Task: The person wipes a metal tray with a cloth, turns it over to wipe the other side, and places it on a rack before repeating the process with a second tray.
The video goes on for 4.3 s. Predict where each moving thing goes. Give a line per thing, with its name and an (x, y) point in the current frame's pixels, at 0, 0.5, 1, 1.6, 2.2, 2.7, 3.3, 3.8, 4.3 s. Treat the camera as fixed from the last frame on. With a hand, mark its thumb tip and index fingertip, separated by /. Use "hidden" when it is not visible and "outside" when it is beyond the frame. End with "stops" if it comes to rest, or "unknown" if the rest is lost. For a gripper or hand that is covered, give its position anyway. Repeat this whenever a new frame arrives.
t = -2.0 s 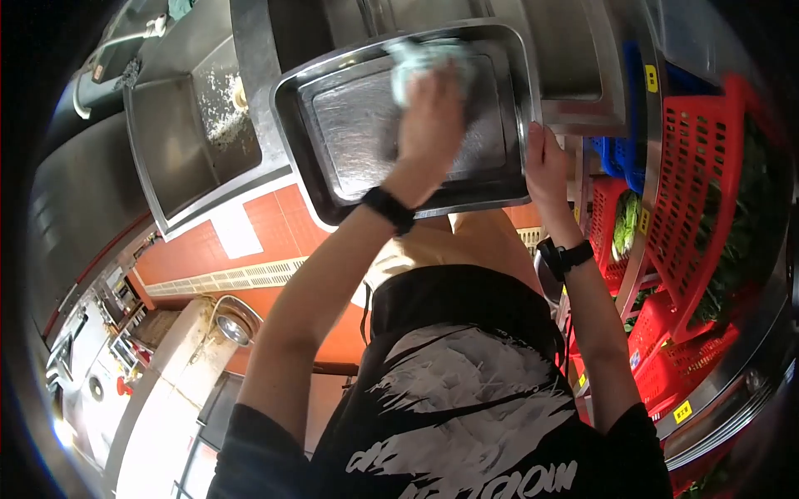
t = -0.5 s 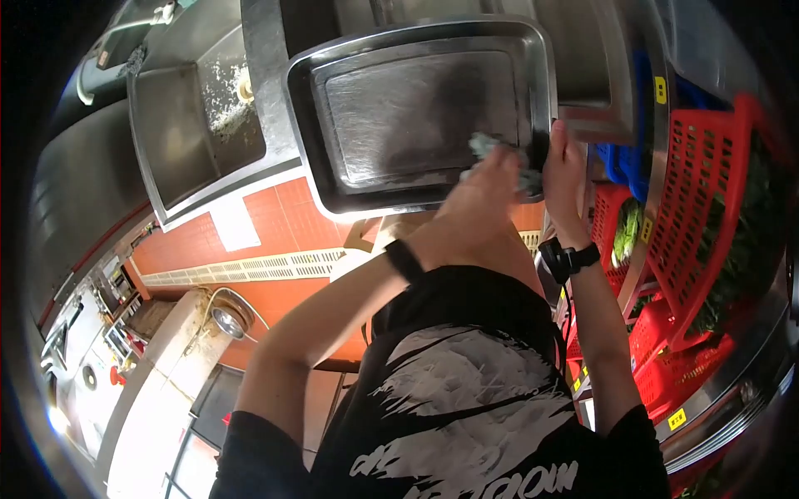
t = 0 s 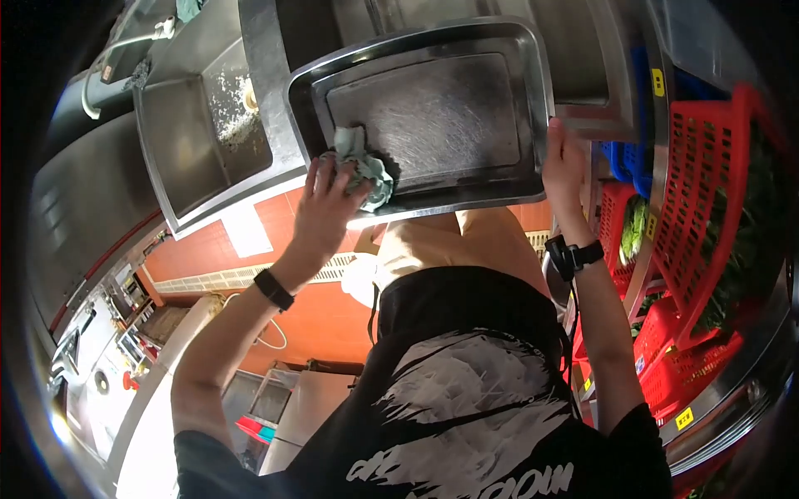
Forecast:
dark metal tray: (421, 119) (418, 130) (420, 132) (425, 126) (420, 126) (421, 123) (430, 126) (428, 127) (432, 135)
pale green wiping cloth: (362, 168) (341, 112) (381, 211) (387, 187) (528, 168) (524, 64) (358, 93) (520, 88) (498, 18)
left hand: (355, 195)/(368, 180) (320, 116)/(335, 95) (364, 219)/(377, 201) (362, 202)/(371, 173) (533, 169)/(520, 143) (529, 93)/(512, 56) (379, 111)/(377, 76) (519, 140)/(536, 112) (527, 62)/(549, 45)
right hand: (553, 123)/(545, 126) (543, 126)/(546, 134) (545, 127)/(550, 141) (553, 132)/(551, 144) (549, 133)/(536, 131) (551, 132)/(539, 143) (551, 138)/(547, 132) (551, 134)/(548, 130) (552, 131)/(553, 126)

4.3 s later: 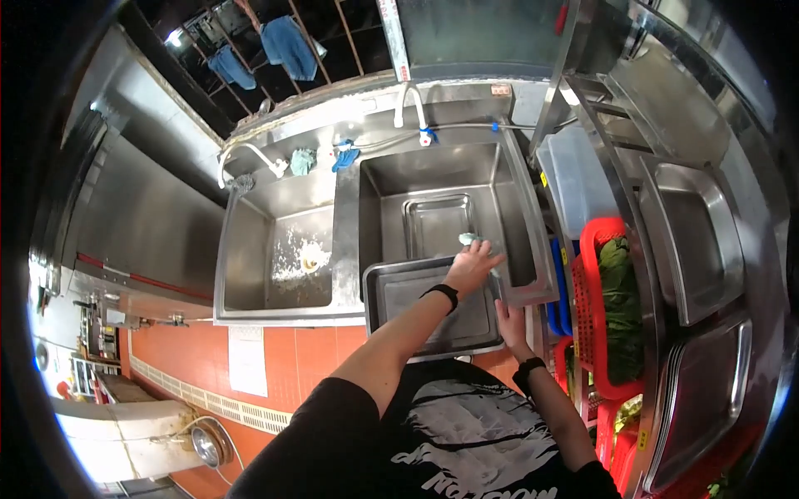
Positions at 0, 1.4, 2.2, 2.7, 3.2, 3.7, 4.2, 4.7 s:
dark metal tray: (433, 308) (448, 308) (450, 223) (561, 339) (700, 429) (710, 412) (706, 403) (706, 403)
pale green wiping cloth: (471, 242) hidden (380, 299) (386, 340) (618, 398) (666, 388) (518, 340) (365, 315)
left hand: (483, 264)/(493, 254) (413, 337)/(418, 330) (370, 280)/(381, 273) (415, 305)/(425, 295) (674, 383)/(686, 347) (704, 367)/(713, 364) (552, 332)/(561, 336) (380, 289)/(384, 297)
right hand: (499, 302)/(502, 302) (490, 328)/(489, 337) (466, 370)/(482, 346) outside/(568, 480) outside (678, 481)/(686, 477) (654, 490)/(661, 486) (455, 333)/(452, 315)

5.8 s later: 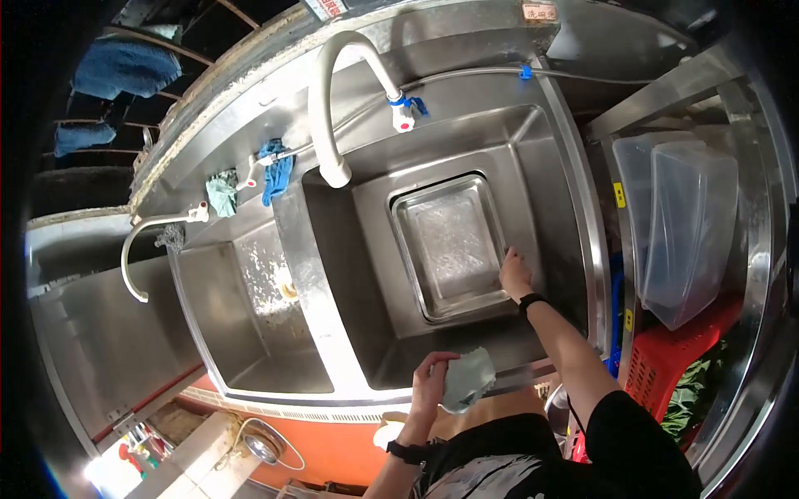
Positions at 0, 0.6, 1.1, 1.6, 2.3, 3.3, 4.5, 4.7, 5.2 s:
pale green wiping cloth: (467, 379) (435, 407) (342, 445) (385, 433) (402, 357) (406, 344) (409, 402) (414, 441) (410, 404)
shiny steel tray: (451, 247) (449, 269) (451, 412) (462, 413) (461, 417) (459, 415) (456, 416) (457, 413) (463, 406)
left hand: (444, 361)/(455, 357) (410, 389)/(422, 385) (311, 445)/(316, 419) (366, 423)/(368, 418) (403, 346)/(398, 336) (403, 338)/(399, 320) (413, 403)/(409, 386) (421, 448)/(430, 437) (408, 414)/(401, 397)
right hand: (504, 267)/(513, 252) (501, 272)/(504, 271) (522, 394)/(522, 385) (517, 407)/(516, 406) (519, 401)/(531, 393) (517, 400)/(529, 388) (516, 396)/(523, 384) (514, 397)/(523, 384) (514, 398)/(531, 381)

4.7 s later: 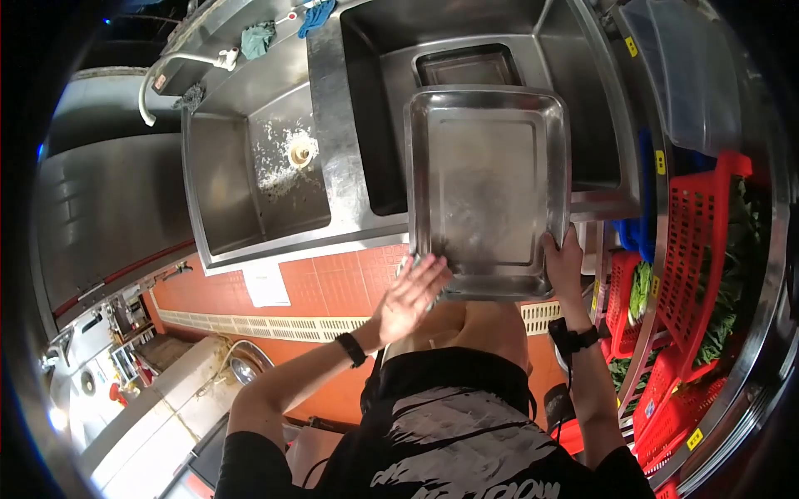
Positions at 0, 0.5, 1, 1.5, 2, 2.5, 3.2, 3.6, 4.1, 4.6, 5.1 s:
pale green wiping cloth: (422, 277) (424, 202) (495, 277) (420, 241) (446, 253) (527, 279) (420, 262) (418, 205) (468, 93) stops
shiny steel tray: (487, 192) (499, 186) (500, 179) (499, 176) (494, 173) (494, 169) (501, 182) (483, 196) (487, 205) (478, 203) (470, 213)
left hand: (428, 297)/(444, 264) (420, 223)/(415, 185) (489, 302)/(493, 267) (429, 259)/(429, 235) (446, 269)/(448, 242) (528, 308)/(525, 277) (414, 281)/(412, 257) (415, 218)/(407, 195) (471, 96)/(469, 78) (468, 100)/(469, 80) (474, 100)/(461, 82)
right hand: (546, 238)/(556, 225) (545, 243)/(564, 224) (542, 240)/(548, 232) (536, 237)/(538, 231) (541, 226)/(533, 228) (544, 224)/(530, 226) (558, 226)/(566, 222) (553, 233)/(567, 220) (554, 230)/(566, 225) (547, 229)/(559, 233) (541, 225)/(555, 224)

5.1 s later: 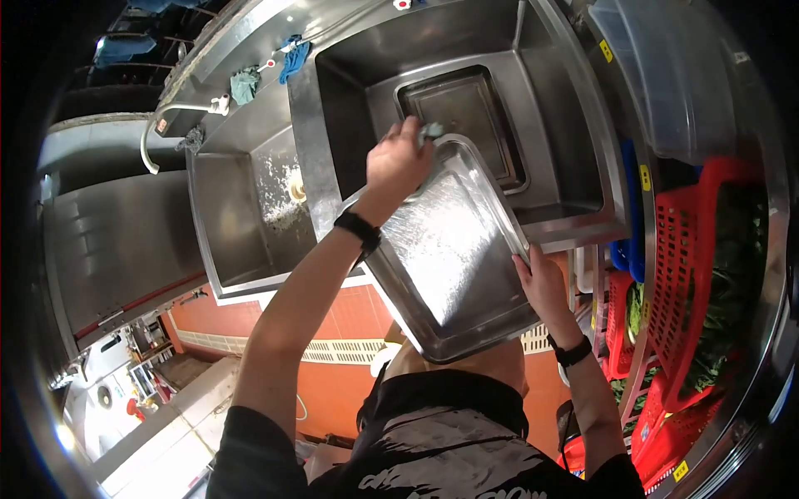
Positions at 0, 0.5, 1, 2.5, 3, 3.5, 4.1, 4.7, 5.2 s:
pale green wiping cloth: (427, 135) (402, 185) (366, 242) (376, 206) (502, 227) (516, 176) (488, 234) (326, 240) (373, 228)
shiny steel tray: (443, 249) (451, 259) (460, 262) (447, 268) (431, 263) (433, 265) (428, 262) stops
left hand: (432, 140)/(420, 123) (427, 161)/(420, 144) (364, 208)/(358, 202) (382, 188)/(374, 183) (559, 240)/(568, 223) (514, 177)/(519, 156) (546, 247)/(551, 234) (315, 206)/(307, 189) (369, 254)/(382, 233)
right hand: (515, 257)/(530, 255) (537, 252)/(552, 245) (543, 285)/(552, 289) (524, 275)/(535, 273) (522, 277)/(534, 268) (520, 274)/(531, 269) (514, 277)/(523, 268) (509, 275)/(520, 271) (511, 274)/(522, 285)

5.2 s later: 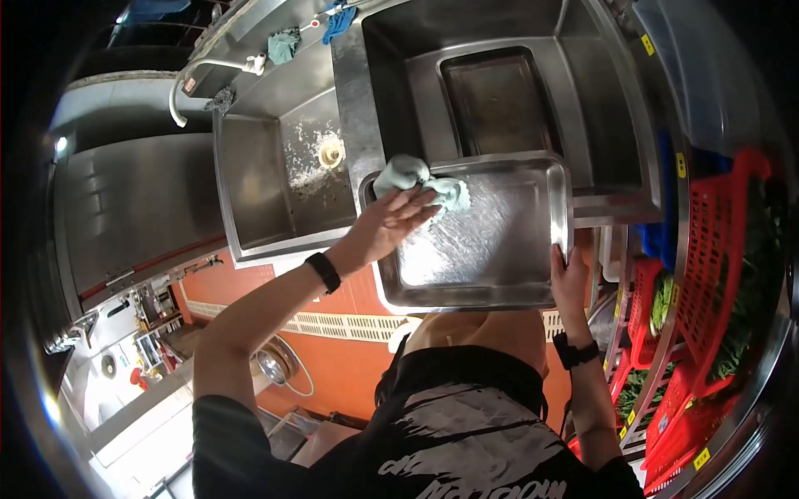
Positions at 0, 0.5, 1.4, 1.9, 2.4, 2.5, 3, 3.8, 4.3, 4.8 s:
pale green wiping cloth: (422, 185) (411, 228) (429, 252) (498, 257) (523, 262) (542, 256) (575, 199) (570, 224) (562, 246) (438, 202)
shiny steel tray: (468, 232) (469, 225) (472, 215) (479, 211) (474, 215) (477, 215) (483, 206) (482, 205) (485, 205) (488, 212)
left hand: (416, 212)/(430, 191) (416, 269)/(424, 246) (423, 274)/(423, 257) (496, 289)/(499, 276) (524, 290)/(532, 257) (554, 287)/(559, 250) (571, 218)/(571, 187) (559, 254)/(557, 232) (554, 276)/(552, 257) (430, 233)/(434, 189)
right hand: (555, 245)/(564, 258) (557, 246)/(564, 257) (559, 242)/(566, 256) (567, 240)/(561, 253) (576, 242)/(564, 256) (578, 243)/(564, 252) (579, 247)/(566, 248) (587, 244)/(562, 248) (589, 240)/(566, 247) (583, 239)/(574, 257)

